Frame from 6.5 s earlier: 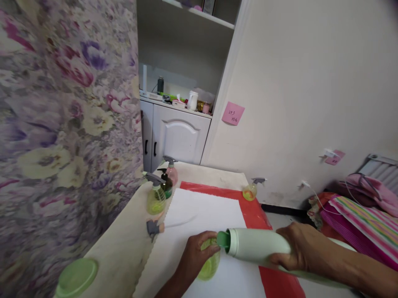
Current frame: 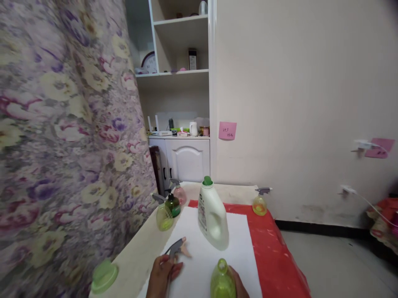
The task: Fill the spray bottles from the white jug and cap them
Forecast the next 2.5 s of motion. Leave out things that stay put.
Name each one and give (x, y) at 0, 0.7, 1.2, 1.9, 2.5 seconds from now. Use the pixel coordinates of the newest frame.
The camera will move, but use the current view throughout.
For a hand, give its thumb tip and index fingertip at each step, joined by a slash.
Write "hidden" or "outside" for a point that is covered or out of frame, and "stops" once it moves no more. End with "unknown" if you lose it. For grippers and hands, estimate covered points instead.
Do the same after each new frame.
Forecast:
grey and peach spray head with tube: (177, 248) (179, 219) (208, 228) (218, 252) (217, 251)
left hand: (177, 257)/(169, 258) (188, 231)/(182, 219) (216, 239)/(211, 226) (223, 266)/(221, 252) (223, 264)/(222, 252)

